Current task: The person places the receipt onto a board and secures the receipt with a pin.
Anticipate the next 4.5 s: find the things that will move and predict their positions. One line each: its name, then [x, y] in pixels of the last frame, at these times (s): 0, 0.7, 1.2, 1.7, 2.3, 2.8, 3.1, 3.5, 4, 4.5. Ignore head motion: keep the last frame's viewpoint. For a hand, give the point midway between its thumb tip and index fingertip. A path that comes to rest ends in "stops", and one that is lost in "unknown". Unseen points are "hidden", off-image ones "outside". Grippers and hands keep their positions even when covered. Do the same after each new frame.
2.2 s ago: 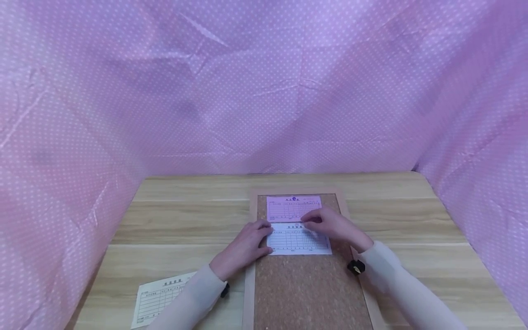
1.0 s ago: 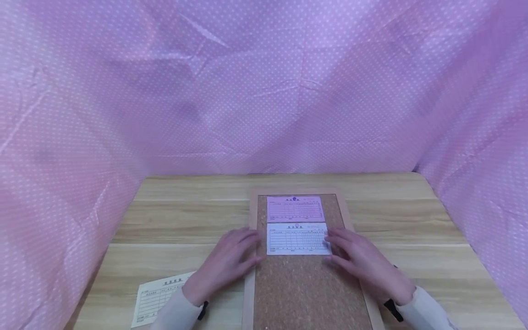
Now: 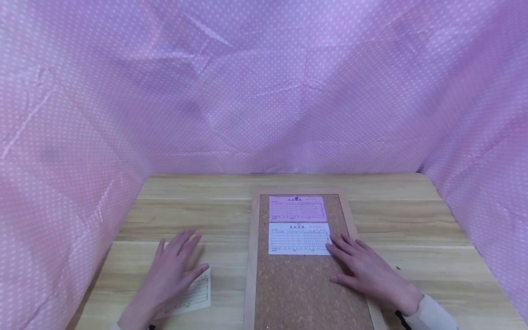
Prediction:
pale yellow receipt: [186, 297] [186, 297] [186, 297] [186, 297] [186, 297] [164, 291] [166, 293] [168, 290] [182, 281] [208, 275]
left hand: [200, 253] [160, 264] [146, 270] [145, 281] [146, 290] [144, 291] [145, 291] [147, 282] [160, 269] [189, 261]

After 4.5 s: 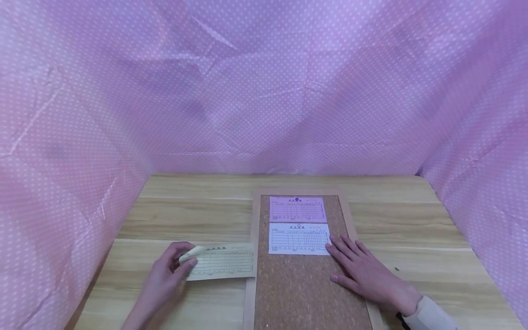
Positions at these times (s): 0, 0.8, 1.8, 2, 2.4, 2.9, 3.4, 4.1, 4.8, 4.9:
pale yellow receipt: [218, 261] [257, 261] [294, 265] [298, 267] [302, 271] [306, 274] [307, 277] stops
left hand: [191, 258] [230, 256] [269, 260] [272, 260] [277, 261] [275, 268] [276, 273] stops
right hand: [328, 263] [328, 261] [333, 255] [333, 256] [334, 262] [336, 270] [337, 272] [335, 273] stops

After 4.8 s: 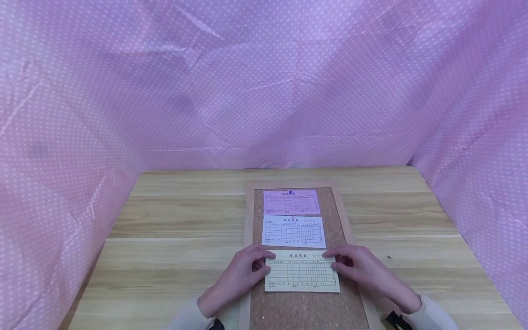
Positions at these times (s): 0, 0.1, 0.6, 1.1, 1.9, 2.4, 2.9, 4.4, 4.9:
right hand: [327, 265] [327, 264] [325, 263] [323, 263] [323, 262] [324, 263] [326, 263] [388, 247] [391, 253]

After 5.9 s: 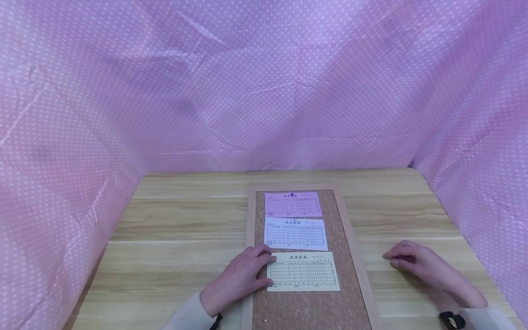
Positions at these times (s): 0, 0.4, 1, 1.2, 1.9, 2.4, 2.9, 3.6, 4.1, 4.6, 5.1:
small dark pushpin: [389, 259] [389, 260] [391, 260] [392, 260] [389, 258] [384, 253] [374, 253] [354, 257] [340, 258] [326, 261] [318, 260]
right hand: [391, 263] [391, 263] [392, 263] [393, 262] [394, 260] [388, 254] [377, 255] [355, 260] [341, 263] [327, 265] [318, 265]

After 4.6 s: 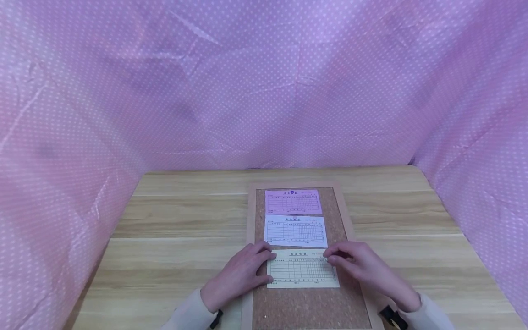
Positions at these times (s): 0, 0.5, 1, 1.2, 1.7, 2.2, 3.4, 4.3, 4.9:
small dark pushpin: [326, 258] [318, 257] [310, 258] [308, 258] [305, 255] [302, 253] [299, 251] stops
right hand: [326, 262] [318, 262] [310, 263] [307, 263] [304, 258] [303, 256] stops

